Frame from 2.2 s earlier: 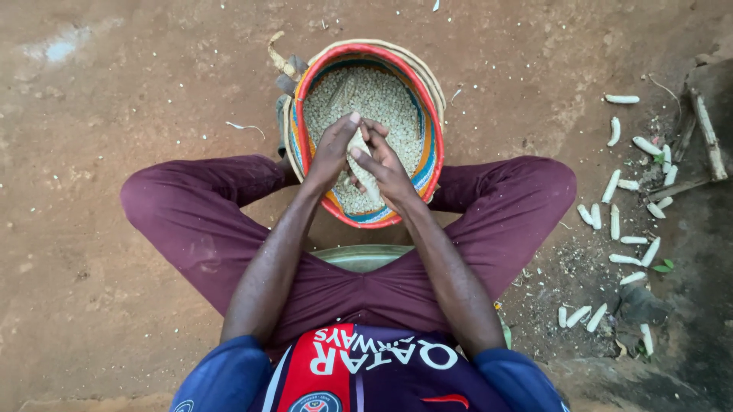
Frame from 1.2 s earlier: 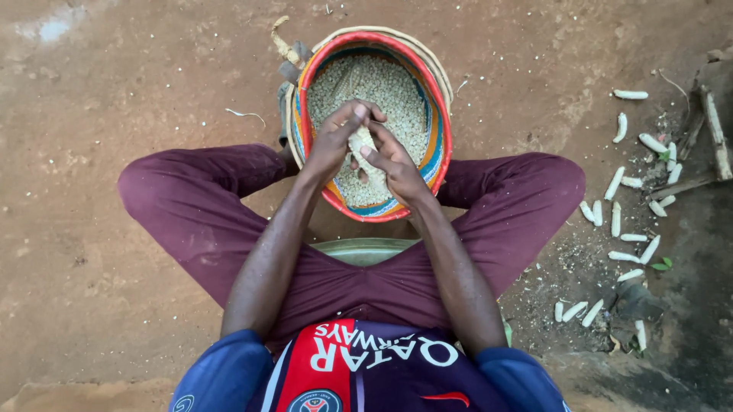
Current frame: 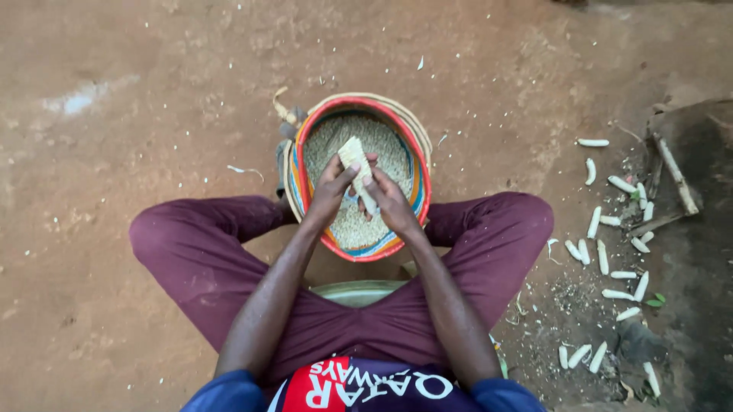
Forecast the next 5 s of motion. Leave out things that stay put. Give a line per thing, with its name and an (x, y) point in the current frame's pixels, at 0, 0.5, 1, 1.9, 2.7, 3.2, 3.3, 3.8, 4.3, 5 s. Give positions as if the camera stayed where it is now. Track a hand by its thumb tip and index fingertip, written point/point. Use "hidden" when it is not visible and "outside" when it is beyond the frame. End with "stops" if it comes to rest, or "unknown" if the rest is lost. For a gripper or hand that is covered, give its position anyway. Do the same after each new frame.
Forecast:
white maize cob: (357, 172) (339, 168) (348, 173) (368, 178) (366, 177) (357, 172) (358, 173) (356, 170) (355, 167) (338, 172)
small knife: hidden (369, 204) (362, 202) (351, 197) stops
left hand: (359, 167)/(361, 148) (352, 159)/(329, 132) (352, 157)/(348, 142) (352, 159)/(358, 140) (363, 168)/(357, 153) (348, 158)/(352, 143) (348, 160)/(351, 143) (346, 158)/(346, 142) (346, 157)/(345, 142) (340, 152)/(339, 147)
right hand: (363, 176)/(354, 168) (374, 182)/(371, 172) (352, 184)/(345, 181) (367, 182)/(362, 166) (366, 174)/(360, 175) (360, 185)/(357, 164) (359, 184)/(360, 164) (352, 178)/(352, 158) (353, 176)/(349, 160) (353, 174)/(345, 180)

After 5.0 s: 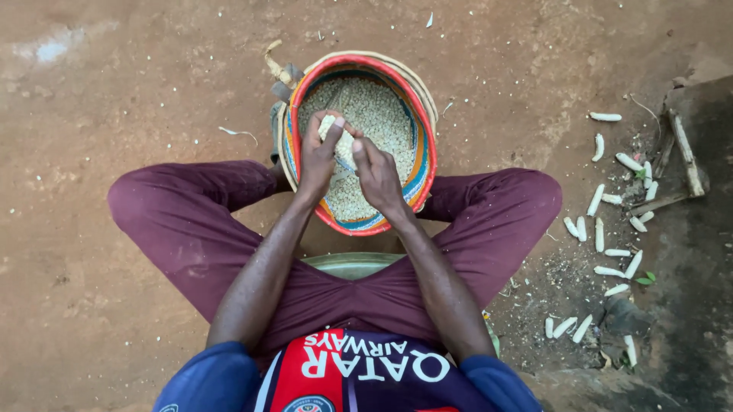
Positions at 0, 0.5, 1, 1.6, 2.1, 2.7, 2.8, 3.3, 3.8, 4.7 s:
white maize cob: (340, 141) (353, 154) (360, 165) (363, 168) (364, 166) (368, 172) (365, 173) (358, 173) (363, 177) (356, 159)
left hand: (343, 119)/(342, 113) (343, 118)/(356, 123) (345, 121)/(367, 120) (351, 122)/(374, 121) (353, 128)/(373, 126) (366, 133)/(377, 126) (362, 128)/(375, 123) (353, 124)/(358, 127) (362, 129)/(360, 135) (375, 127)/(368, 114)
right hand: (357, 145)/(347, 150) (377, 138)/(350, 139) (364, 136)/(347, 129) (373, 134)/(352, 129) (381, 126)/(349, 150) (378, 135)/(353, 145) (377, 133)/(350, 145) (357, 146)/(343, 155) (370, 142)/(350, 171) (363, 148)/(348, 160)

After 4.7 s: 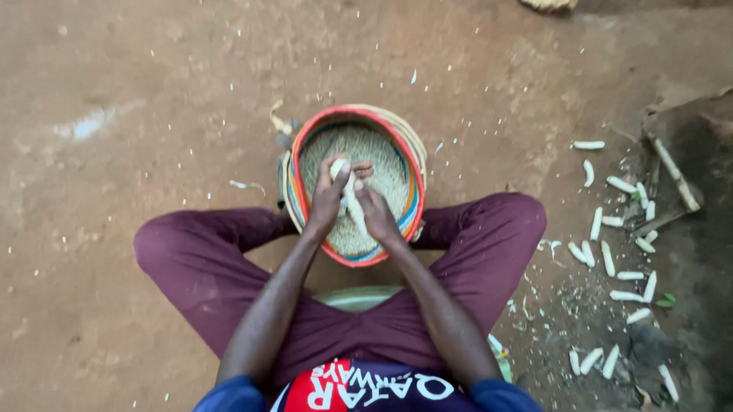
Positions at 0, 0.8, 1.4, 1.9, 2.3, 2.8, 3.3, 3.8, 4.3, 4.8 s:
white maize cob: (349, 192) (325, 171) (334, 172) (332, 169) (331, 175) (335, 180) (335, 183) (345, 185) (345, 190) (341, 188)
small knife: hidden (353, 205) (362, 186) (364, 180) (357, 176) (356, 179) (360, 183) (363, 181) (364, 184) (376, 170)
left hand: (363, 163)/(357, 154) (346, 167)/(336, 159) (352, 173)/(338, 154) (348, 176)/(337, 161) (345, 166)/(338, 159) (346, 172)/(347, 156) (347, 167)/(342, 161) (355, 170)/(355, 164) (354, 170)/(349, 158) (354, 170)/(340, 152)
right hand: (355, 182)/(343, 195) (358, 212)/(358, 201) (361, 195)/(364, 190) (364, 188)/(363, 186) (361, 188)/(359, 186) (361, 190)/(359, 186) (361, 189)/(359, 186) (363, 185)/(360, 184) (368, 185)/(366, 185) (371, 180)/(372, 178)

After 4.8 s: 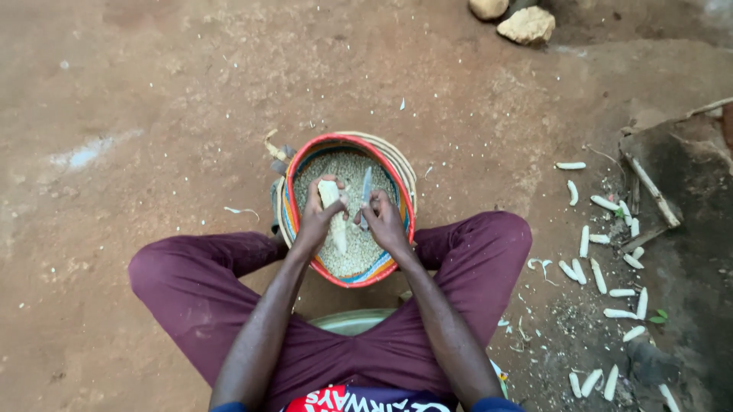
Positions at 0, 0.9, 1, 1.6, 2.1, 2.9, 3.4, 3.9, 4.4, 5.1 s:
white maize cob: (333, 213) (334, 202) (331, 206) (335, 200) (332, 203) (336, 200) (343, 197) (338, 196) stops
small knife: (366, 195) (365, 223) (363, 226) hidden hidden hidden hidden (368, 218) (370, 222) (371, 226)
left hand: (345, 195)/(332, 179) (335, 191)/(336, 180) (337, 192)/(334, 186) (352, 204)/(341, 189) (346, 201)/(340, 193) (353, 200)/(346, 195) (356, 209)/(328, 179) (354, 209)/(355, 187) (355, 205)/(348, 201) (351, 199)/(347, 196)
right hand: (362, 204)/(363, 202) (341, 221)/(345, 217) (337, 228)/(343, 222) (337, 227)/(340, 236) (335, 226)/(340, 240) (339, 228)/(343, 239) (341, 214)/(338, 214) (347, 223)/(347, 230) (348, 224)/(347, 235) (350, 226)/(340, 236)

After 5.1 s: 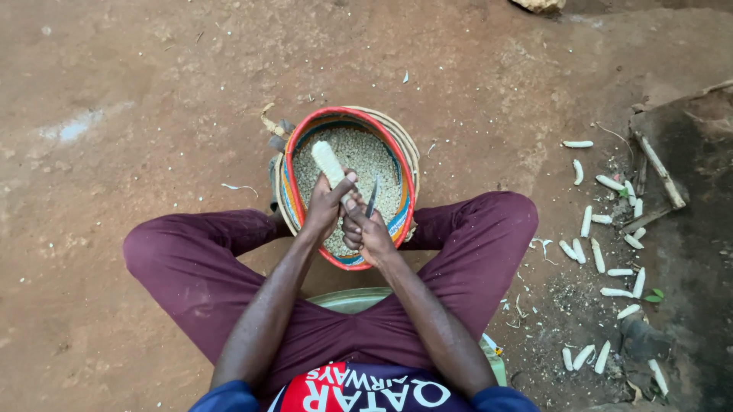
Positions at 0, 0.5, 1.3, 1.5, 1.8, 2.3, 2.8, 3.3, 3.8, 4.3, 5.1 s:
white maize cob: (333, 173) (343, 171) (324, 187) (330, 185) (325, 191) (325, 191) (329, 185) (329, 178) (339, 184) (348, 189) (346, 193)
small knife: (371, 204) (373, 200) (352, 209) (356, 208) (349, 211) (349, 210) (366, 200) (554, 119) (571, 75) hidden hidden
left hand: (351, 176)/(346, 172) (345, 174)/(347, 160) (328, 160)/(326, 158) (319, 156)/(333, 152) (333, 161)/(328, 165) (337, 166)/(330, 162) (329, 163)/(329, 152) (344, 173)/(338, 165) (349, 182)/(347, 178) (354, 184)/(360, 182) (362, 192)/(358, 193)
right hand: (350, 203)/(340, 213) (362, 197)/(350, 210) (344, 209)/(333, 229) (346, 207)/(334, 223) (335, 208)/(331, 228) (339, 209)/(331, 226) (357, 201)/(342, 198) (536, 120)/(510, 125) (554, 85)/(556, 110) (636, 73)/(636, 78) (521, 149)/(511, 157)

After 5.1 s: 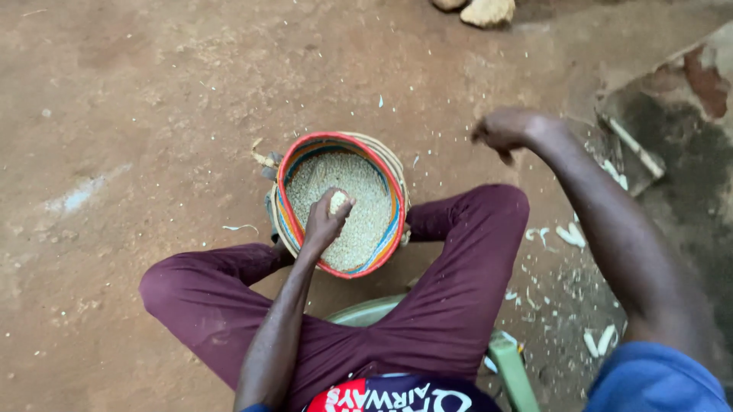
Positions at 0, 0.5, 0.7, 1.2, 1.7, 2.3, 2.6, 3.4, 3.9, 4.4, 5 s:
white maize cob: (338, 205) (324, 194) (322, 198) (321, 209) (334, 212) (328, 208) (330, 213) (333, 202) (318, 201) (342, 200) (334, 197)
small knife: hidden (368, 173) (360, 182) (361, 191) (354, 194) (347, 196) (344, 197) (346, 197) (347, 198) hidden hidden
left hand: (352, 201)/(349, 203) (327, 186)/(335, 187) (335, 187)/(334, 191) (333, 187)/(327, 181) (314, 183)/(335, 184) (305, 180)/(324, 180) (306, 182)/(325, 182) (325, 183)/(333, 176) (299, 176)/(322, 172) (332, 183)/(351, 202) (321, 180)/(344, 199)
right hand: (487, 140)/(481, 149) (362, 179)/(348, 176) (354, 190)/(343, 190) (348, 196)/(342, 200) (333, 195)/(332, 209) (320, 213)/(324, 214) (340, 204)/(333, 219) (341, 194)/(331, 216) (337, 200)/(335, 207) (344, 191)/(345, 177) (351, 194)/(345, 190)

